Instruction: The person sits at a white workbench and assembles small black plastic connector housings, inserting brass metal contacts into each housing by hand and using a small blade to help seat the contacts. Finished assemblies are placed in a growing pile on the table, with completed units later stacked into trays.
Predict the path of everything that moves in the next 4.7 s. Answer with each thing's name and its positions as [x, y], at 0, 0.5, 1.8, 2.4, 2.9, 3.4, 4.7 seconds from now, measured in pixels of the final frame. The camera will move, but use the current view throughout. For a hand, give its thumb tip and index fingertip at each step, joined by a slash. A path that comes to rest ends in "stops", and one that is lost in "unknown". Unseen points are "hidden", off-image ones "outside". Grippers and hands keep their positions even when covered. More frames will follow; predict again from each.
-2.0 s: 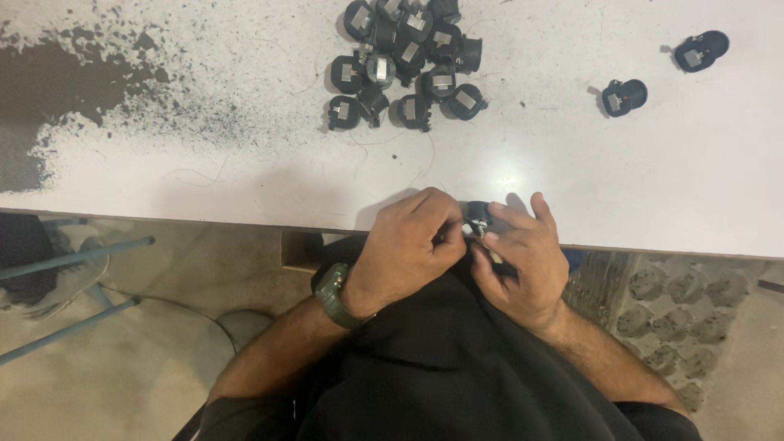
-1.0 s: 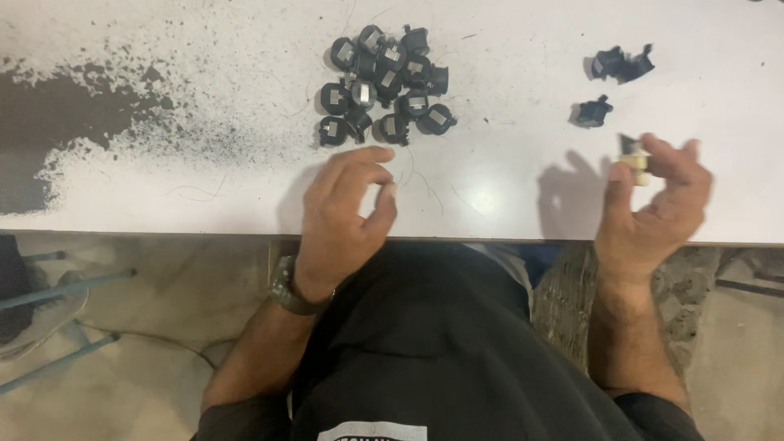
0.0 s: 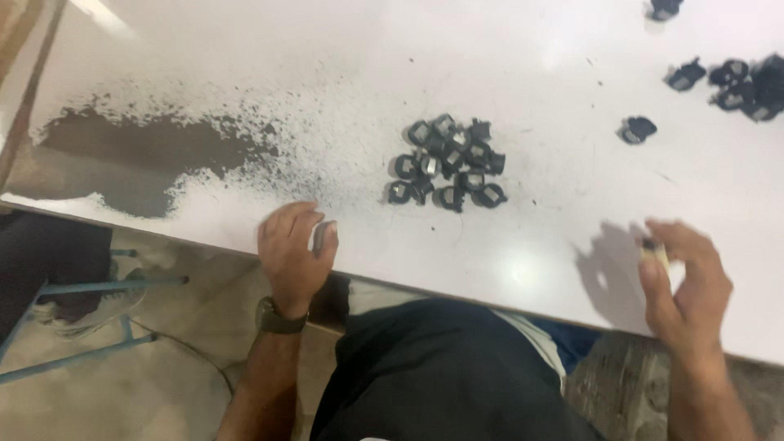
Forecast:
small blade with taped handle: [654, 254] [693, 296] hidden hidden hidden hidden [564, 252]
black plastic connector housing: [450, 196] [450, 196] [450, 196] [450, 196] [450, 196] [450, 196] [469, 246]
left hand: [324, 227]/[317, 222] [321, 227]/[316, 225] [344, 256]/[321, 223] [360, 268]/[373, 241] [361, 273]/[375, 255] [371, 269]/[383, 246] [469, 250]/[477, 226]
right hand: [648, 256]/[655, 246] [688, 293]/[680, 301] unknown

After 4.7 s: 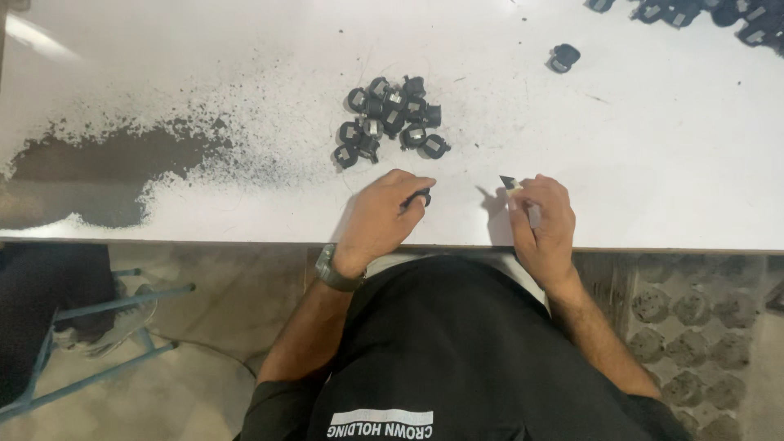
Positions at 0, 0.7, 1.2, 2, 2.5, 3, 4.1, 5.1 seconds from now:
small blade with taped handle: [513, 189] [471, 192] [475, 200] [472, 247] [468, 245] [468, 245] [457, 238] [467, 205]
black plastic connector housing: [419, 197] [458, 211] [456, 213] [455, 214] [453, 215] stops
left hand: [423, 202]/[428, 179] [437, 264]/[440, 243] [444, 232]/[444, 209] [442, 230]/[441, 216] [442, 234]/[447, 222] [440, 227]/[439, 220] [434, 231]/[437, 220] [431, 224]/[429, 217]
right hand: [512, 201]/[514, 192] [451, 226]/[466, 203] [456, 228]/[471, 209] [466, 242]/[470, 236] [462, 242]/[467, 237] [464, 243]/[469, 239] [458, 241]/[458, 241] [448, 235]/[462, 216]

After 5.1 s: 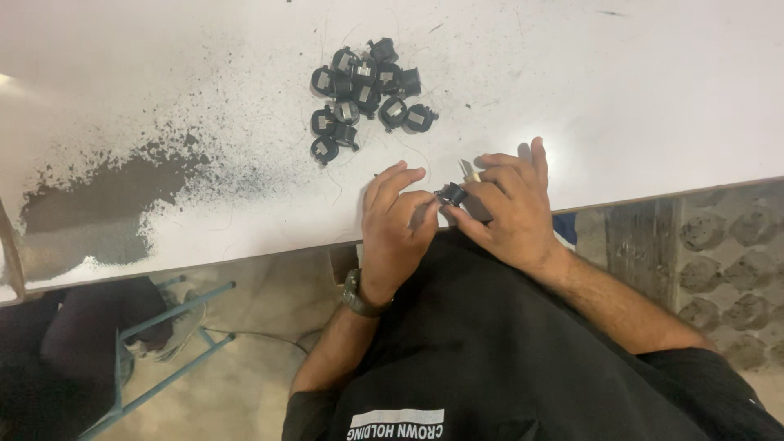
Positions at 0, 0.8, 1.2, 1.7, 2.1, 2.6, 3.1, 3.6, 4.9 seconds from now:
small blade with taped handle: [470, 174] [473, 173] [474, 175] [475, 174] [490, 210] [484, 222] [486, 223] [548, 127] [488, 170]
black plastic connector housing: [452, 194] [454, 197] [454, 199] [456, 198] [458, 196] [462, 196] [462, 197] [533, 89] [533, 89]
black plastic connector housing: [419, 118] [419, 118] [419, 118] [419, 118] [419, 118] [419, 118] [419, 118] [419, 118] [464, 187]
left hand: [432, 204]/[428, 198] [443, 211]/[442, 205] [435, 201]/[428, 198] [434, 203]/[428, 201] [442, 207]/[432, 206] [450, 212]/[438, 209] [449, 212]/[439, 208] [432, 159]/[407, 137] [446, 206]/[446, 194]
right hand: [454, 210]/[467, 188] [458, 212]/[467, 190] [460, 214]/[466, 192] [462, 211]/[470, 191] [478, 211]/[480, 203] [473, 216]/[472, 212] [476, 215]/[473, 210] [547, 137]/[546, 126] [472, 200]/[483, 180]

